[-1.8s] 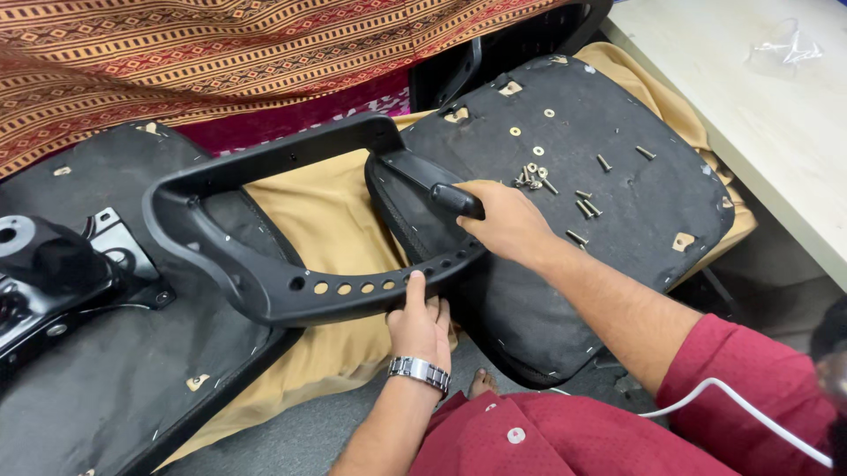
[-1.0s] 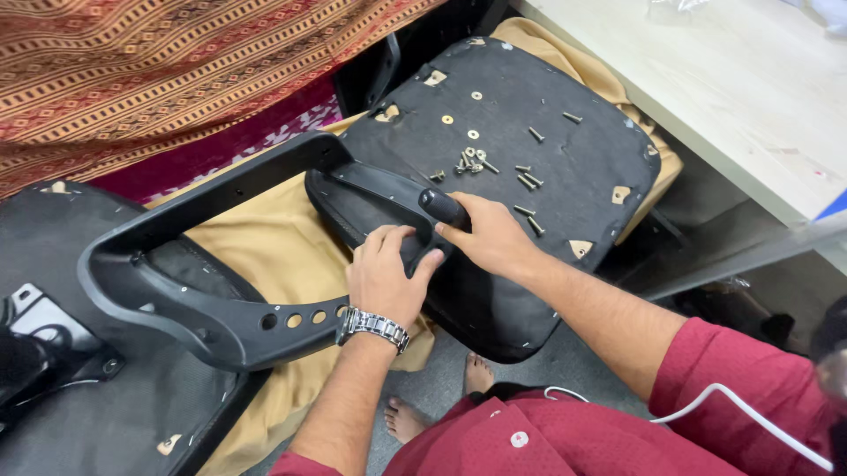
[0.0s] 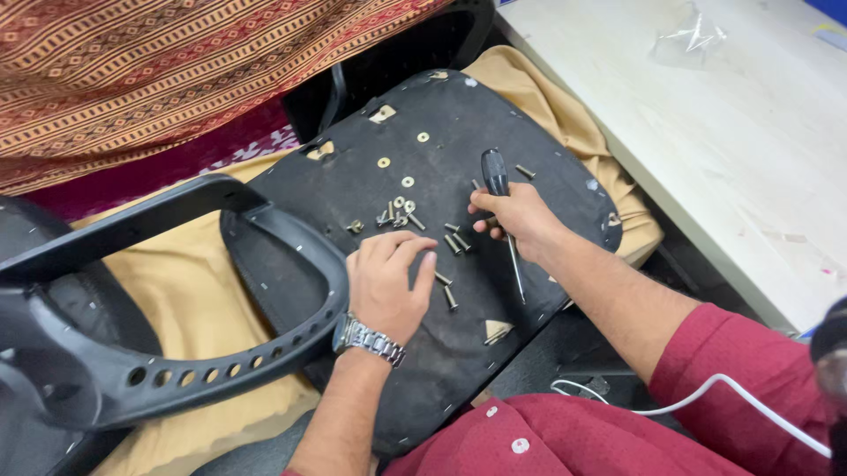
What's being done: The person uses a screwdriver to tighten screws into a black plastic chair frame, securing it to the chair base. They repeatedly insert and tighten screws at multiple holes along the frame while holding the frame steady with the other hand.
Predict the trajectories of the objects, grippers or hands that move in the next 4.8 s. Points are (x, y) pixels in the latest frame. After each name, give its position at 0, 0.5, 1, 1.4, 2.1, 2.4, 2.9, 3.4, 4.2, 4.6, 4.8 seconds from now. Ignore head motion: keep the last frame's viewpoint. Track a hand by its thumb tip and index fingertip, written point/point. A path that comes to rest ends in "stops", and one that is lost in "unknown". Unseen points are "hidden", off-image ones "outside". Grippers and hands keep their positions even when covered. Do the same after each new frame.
black-handled screwdriver: (504, 218) (531, 173) (521, 177) (523, 246) (496, 309) (487, 306) (466, 320) (366, 340) (262, 327) stops
black plastic armrest frame: (112, 364) (112, 364) (112, 364) (112, 364) (112, 364) (112, 364) (112, 364) (112, 364) (132, 374) stops
metal screw: hidden hidden hidden hidden hidden (453, 323) (433, 330) hidden hidden hidden hidden
left hand: (433, 261)/(431, 245) (515, 236)/(517, 223) (508, 241)/(512, 232) (460, 278)/(464, 268) (448, 353)/(447, 344) (440, 354)/(440, 346) (412, 366)/(414, 353) (310, 372)/(327, 385) (259, 361)/(275, 350) stops
right hand: (476, 196)/(476, 200) (507, 152)/(512, 154) (494, 161)/(498, 167) (489, 250)/(489, 254) (460, 309)/(459, 312) (454, 300)/(455, 306) (431, 319)/(434, 315) (324, 345)/(329, 339) (256, 362)/(266, 353) (262, 362)/(275, 352) (260, 360)/(274, 351)

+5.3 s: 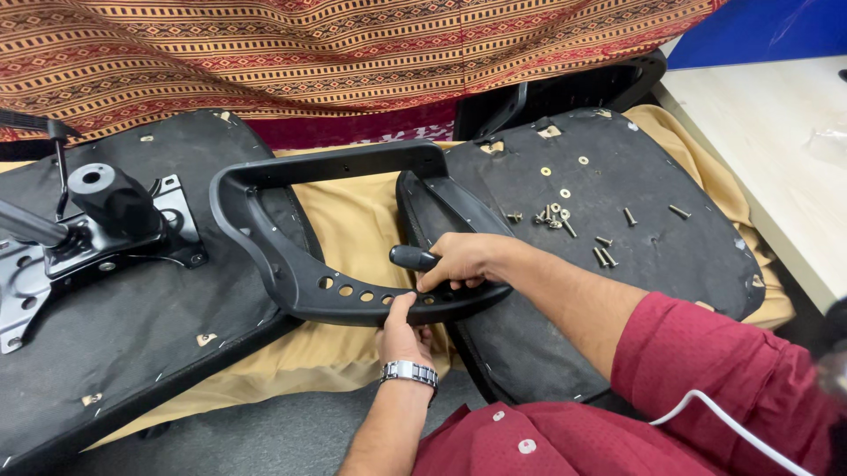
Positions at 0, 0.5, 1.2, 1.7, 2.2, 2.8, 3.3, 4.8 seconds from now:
black-handled screwdriver: (429, 262) (443, 251) (419, 214) (403, 234) (394, 238) (417, 222) (412, 231) (424, 225)
right hand: (419, 289)/(430, 290) (419, 239)/(417, 243) (409, 212)/(409, 195) (390, 251)/(389, 205) (392, 271)/(397, 233) (407, 242)/(391, 214) (402, 254)/(393, 229) (410, 247)/(407, 225)

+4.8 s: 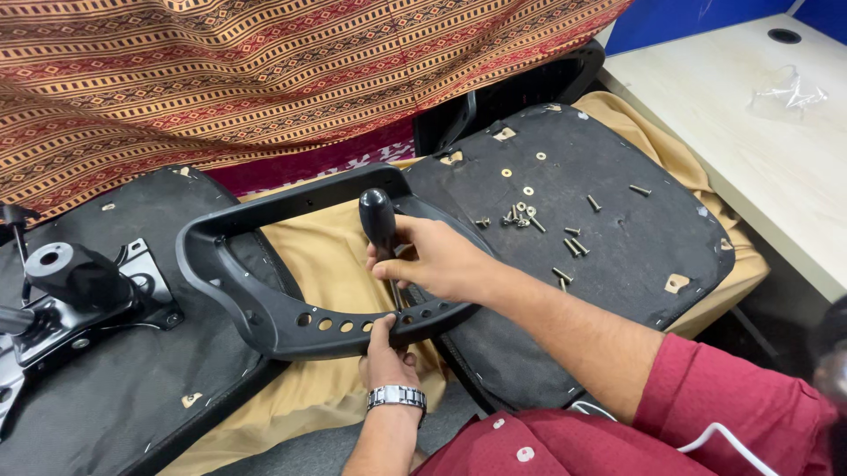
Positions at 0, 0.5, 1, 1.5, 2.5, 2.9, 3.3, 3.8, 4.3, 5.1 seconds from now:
black-handled screwdriver: (385, 249) (380, 252) (378, 252) (370, 264) (388, 244) (381, 254) (377, 252) (362, 264) (360, 265) (387, 241)
right hand: (374, 273)/(369, 251) (370, 278)/(372, 252) (367, 273)/(351, 254) (364, 289)/(361, 268) (378, 270)/(381, 259) (367, 284)/(376, 267) (367, 282)/(372, 266) (359, 292)/(362, 266) (362, 286)/(351, 273) (386, 262)/(370, 243)

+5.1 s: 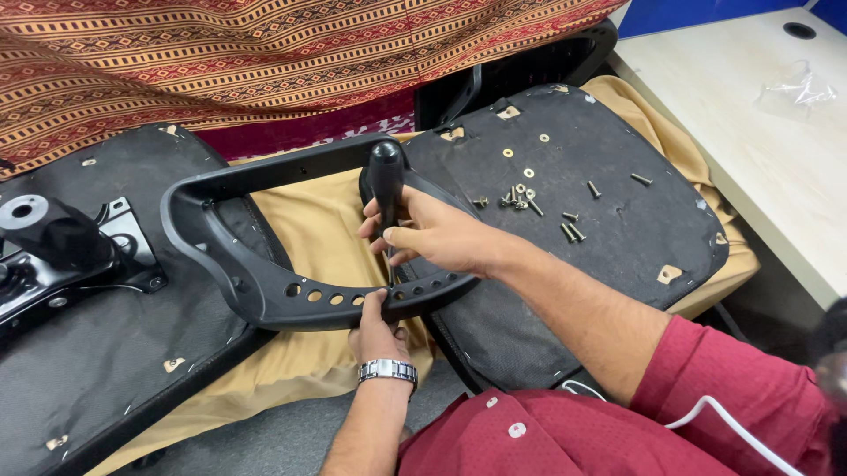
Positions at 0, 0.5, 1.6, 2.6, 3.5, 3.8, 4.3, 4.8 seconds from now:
black-handled screwdriver: (388, 212) (375, 231) (379, 219) (378, 217) (371, 224) (380, 222) (481, 193) (508, 242)
left hand: (380, 291)/(379, 297) (380, 289)/(378, 296) (379, 288)/(377, 294) (382, 288)/(379, 293) (382, 285)/(382, 291) (387, 286)/(386, 291) (379, 283)/(381, 290) (359, 292)/(355, 289)
right hand: (386, 233)/(369, 212) (360, 262)/(350, 227) (376, 246)/(364, 231) (370, 243)/(354, 224) (360, 249)/(362, 229) (367, 244)/(375, 225) (462, 204)/(465, 208) (474, 235)/(492, 224)

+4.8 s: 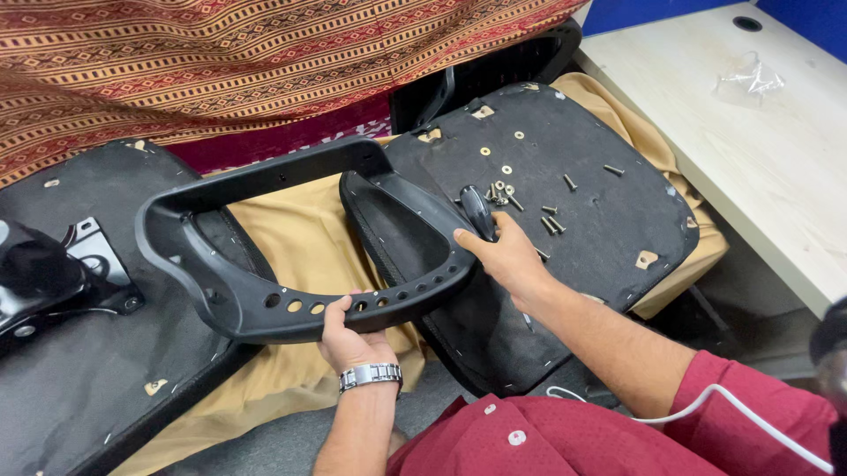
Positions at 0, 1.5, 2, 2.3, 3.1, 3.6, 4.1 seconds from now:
black-handled screwdriver: (491, 241) (563, 322) (639, 294) (632, 278) (570, 259) (573, 256) (440, 339)
black plastic armrest frame: (271, 287) (327, 283) (454, 195) (456, 197) (465, 207) stops
left hand: (345, 298)/(341, 296) (366, 346)/(357, 326) (458, 259)/(439, 252) (466, 255)/(441, 250) (452, 313)/(437, 302) (463, 369)/(455, 356) (376, 445)/(372, 426)
right hand: (458, 234)/(474, 224) (528, 298)/(528, 300) (616, 260)/(618, 267) (609, 251)/(611, 254) (562, 271)/(567, 256) (560, 266)/(565, 247) (407, 363)/(416, 354)

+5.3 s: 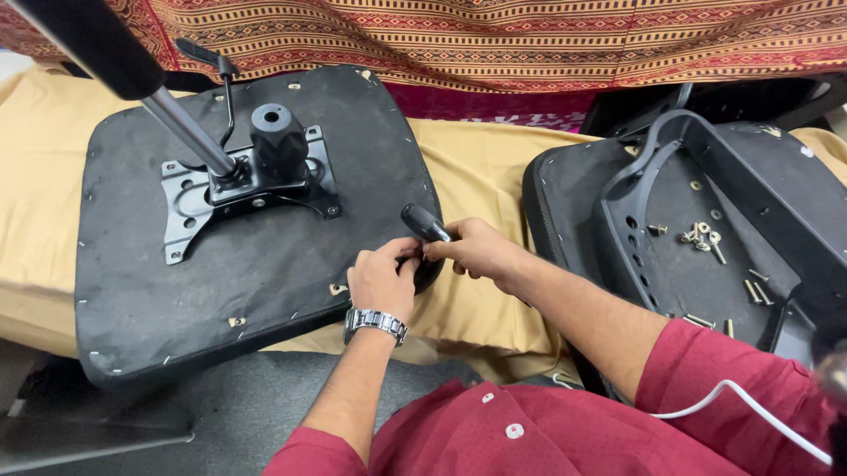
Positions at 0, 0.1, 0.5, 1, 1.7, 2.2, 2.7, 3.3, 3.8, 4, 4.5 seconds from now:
black-handled screwdriver: (443, 238) (441, 240) (441, 238) (461, 231) (448, 182) (416, 194) (434, 193) (419, 201) stops
left hand: (416, 258)/(416, 247) (418, 258)/(417, 249) (425, 262)/(419, 251) (428, 263)/(421, 256) (434, 266)/(424, 254) (435, 261)/(424, 254) (430, 255)/(426, 249) (430, 259)/(420, 252) stops
right hand: (426, 253)/(428, 257) (426, 258)/(427, 260) (427, 255)/(429, 257) (435, 222)/(435, 225) (433, 183)/(432, 174) (404, 211)/(420, 188) (410, 208)/(412, 188) (404, 225)/(413, 207) (409, 220)/(400, 196) (404, 224)/(414, 197) (409, 220)/(401, 200)

